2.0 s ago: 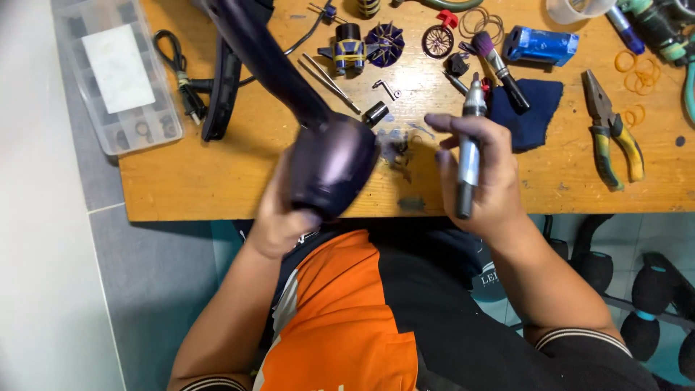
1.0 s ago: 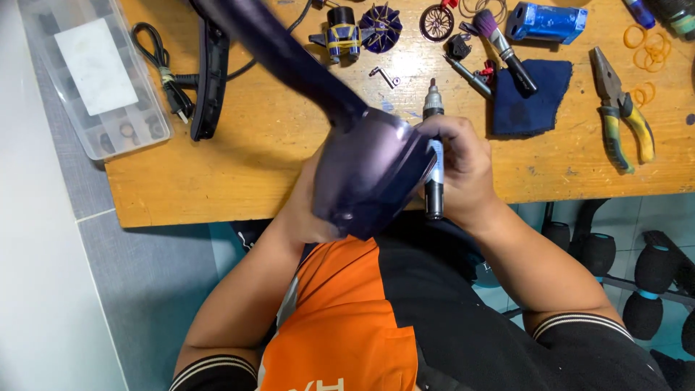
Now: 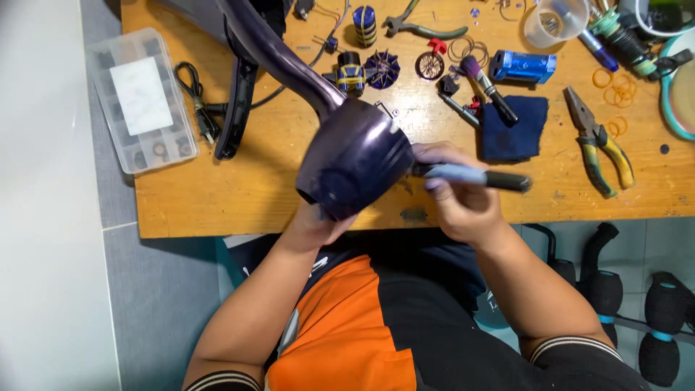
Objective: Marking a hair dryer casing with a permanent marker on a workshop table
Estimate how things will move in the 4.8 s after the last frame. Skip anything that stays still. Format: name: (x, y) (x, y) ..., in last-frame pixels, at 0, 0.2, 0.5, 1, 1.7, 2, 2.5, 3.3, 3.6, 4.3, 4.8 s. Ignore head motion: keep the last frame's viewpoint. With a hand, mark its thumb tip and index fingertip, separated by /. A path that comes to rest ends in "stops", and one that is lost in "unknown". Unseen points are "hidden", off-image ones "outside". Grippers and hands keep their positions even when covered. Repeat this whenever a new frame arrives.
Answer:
dark purple hair dryer casing half: (345, 139) (370, 141) (378, 60) (355, 60) (359, 68) (358, 62) (360, 70) (365, 74) (365, 70) (368, 79) (369, 88)
black and light blue permanent marker: (469, 175) (474, 171) (441, 132) (438, 135) (478, 125) (467, 112) (457, 102) (442, 105) (447, 112) (450, 94) (470, 104)
left hand: (358, 229)/(373, 173) (360, 226)/(377, 170) (358, 165)/(374, 71) (335, 136)/(349, 65) (340, 155)/(362, 71) (337, 149)/(360, 69) (329, 139)/(354, 60) (346, 159)/(369, 70) (345, 157)/(369, 72) (346, 161)/(372, 72) (337, 60)/(400, 84)
right hand: (428, 181)/(418, 162) (426, 174)/(430, 157) (419, 135)/(423, 127) (418, 135)/(422, 131) (458, 100)/(468, 151) (437, 106)/(440, 139) (454, 81)/(440, 92) (440, 114)/(431, 103) (452, 95)/(432, 91) (427, 104)/(443, 92) (459, 100)/(492, 65)

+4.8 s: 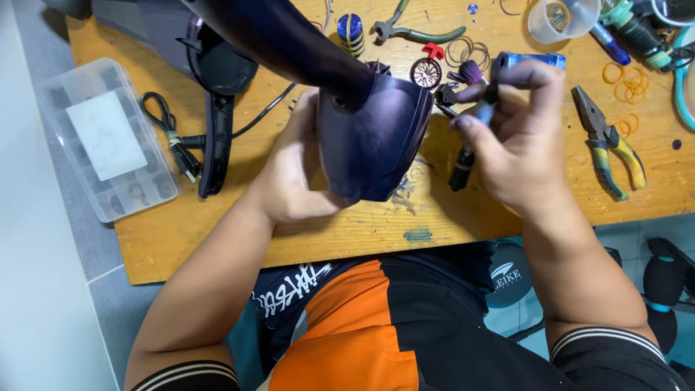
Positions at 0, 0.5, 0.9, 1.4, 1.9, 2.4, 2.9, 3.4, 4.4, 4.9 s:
dark purple hair dryer casing half: (364, 114) (361, 94) (363, 124) (368, 144) stops
black and light blue permanent marker: (478, 125) (532, 52) (561, 115) (519, 163) (502, 159) (499, 163) (501, 151) (508, 149) (512, 153) (509, 163)
left hand: (325, 87)/(398, 106) (359, 174)/(328, 68) (367, 178)/(377, 116) (383, 181)/(355, 94) (374, 183)/(352, 81) (372, 188)/(350, 82) (371, 187)/(348, 81) (379, 191)/(351, 80) (373, 180)/(352, 81) (374, 179)/(355, 77)
right hand: (465, 118)/(503, 84) (520, 40)/outside (527, 111)/(508, 79) (469, 162)/(481, 126) (450, 158)/(463, 124) (440, 159)/(450, 131) (446, 149)/(459, 120) (456, 147)/(465, 116) (457, 155)/(463, 125) (446, 161)/(455, 133)

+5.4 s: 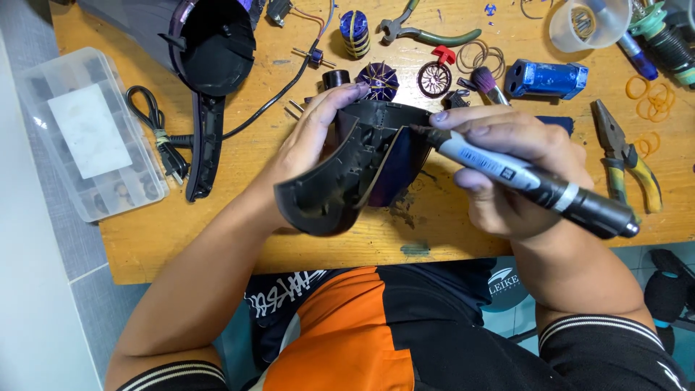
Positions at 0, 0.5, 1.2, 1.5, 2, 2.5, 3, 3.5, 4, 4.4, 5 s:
dark purple hair dryer casing half: (371, 154) (369, 155) (368, 157) (368, 158) (364, 158) (357, 160) (359, 160) (361, 158) (358, 157) (366, 157) (360, 151)
black and light blue permanent marker: (523, 179) (524, 180) (522, 186) (529, 184) (527, 195) (514, 191) (519, 200) (515, 196) (506, 198) (520, 183) (505, 198)
right hand: (463, 173)/(478, 140) (465, 177)/(478, 141) (464, 180)/(479, 143) (469, 177)/(482, 142) (463, 193)/(470, 163) (455, 186)/(468, 150) (453, 193)/(466, 160) (454, 191)/(468, 153) (442, 195)/(450, 162) (462, 178)/(470, 143) (440, 195)/(446, 163)

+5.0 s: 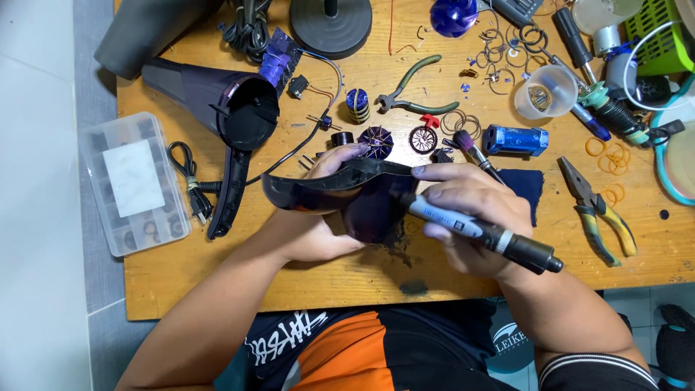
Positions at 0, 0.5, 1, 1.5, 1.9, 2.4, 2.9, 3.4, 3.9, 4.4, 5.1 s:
black and light blue permanent marker: (480, 231) (484, 226) (489, 223) (491, 219) (498, 219) (493, 219) (484, 219) (490, 219) (490, 223) (480, 228) (489, 217)
right hand: (427, 229)/(431, 204) (434, 220)/(440, 197) (442, 219)/(447, 193) (446, 217)/(447, 192) (459, 220)/(463, 190) (451, 217)/(456, 185) (434, 213)/(445, 188) (439, 213)/(445, 188) (437, 220)/(441, 194) (424, 224)/(432, 199) (438, 213)/(445, 190)

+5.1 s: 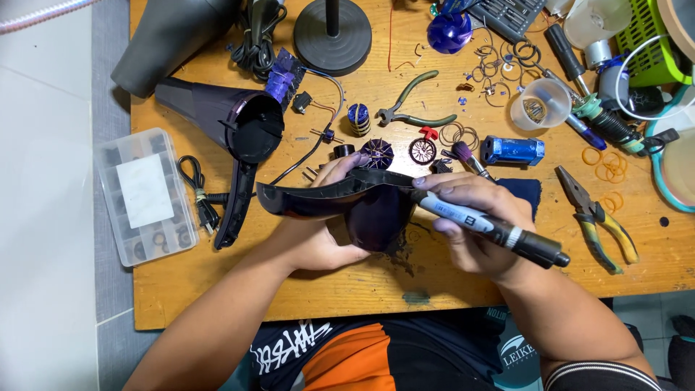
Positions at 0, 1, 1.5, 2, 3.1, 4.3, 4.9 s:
left hand: (375, 246)/(363, 157) (382, 256)/(361, 150) (382, 256)/(361, 152) (382, 256)/(360, 152) (384, 260)/(363, 155) (380, 264)/(357, 158) (381, 248)/(354, 156)

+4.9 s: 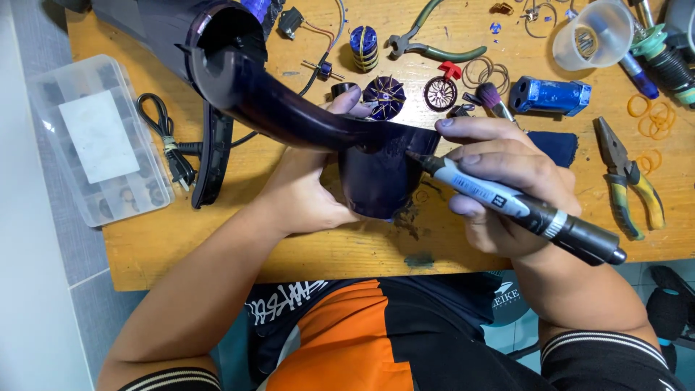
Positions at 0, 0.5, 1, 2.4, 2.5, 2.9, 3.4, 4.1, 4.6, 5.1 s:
dark purple hair dryer casing half: (356, 147) (360, 142) (362, 143) (366, 147) (363, 146) (364, 142) (360, 133) (372, 150) (369, 148) (381, 152)
black and light blue permanent marker: (515, 206) (497, 224) (524, 198) (514, 209) (502, 216) (497, 219) (485, 223) (516, 201) (500, 209) (513, 200)
left hand: (385, 210)/(357, 96) (382, 206)/(351, 90) (379, 202)/(354, 89) (380, 195)/(347, 87) (383, 196)/(345, 86) (382, 194)/(345, 87) (382, 191)/(372, 112) (380, 191)/(352, 89) (378, 185)/(348, 86) (381, 187)/(351, 96)
right hand: (459, 200)/(469, 167) (440, 227)/(438, 189) (466, 196)/(477, 160) (446, 205)/(448, 176) (438, 213)/(439, 180) (428, 221)/(429, 190) (421, 230)/(423, 198) (449, 192)/(457, 165) (435, 209)/(438, 183) (445, 191)/(454, 163)

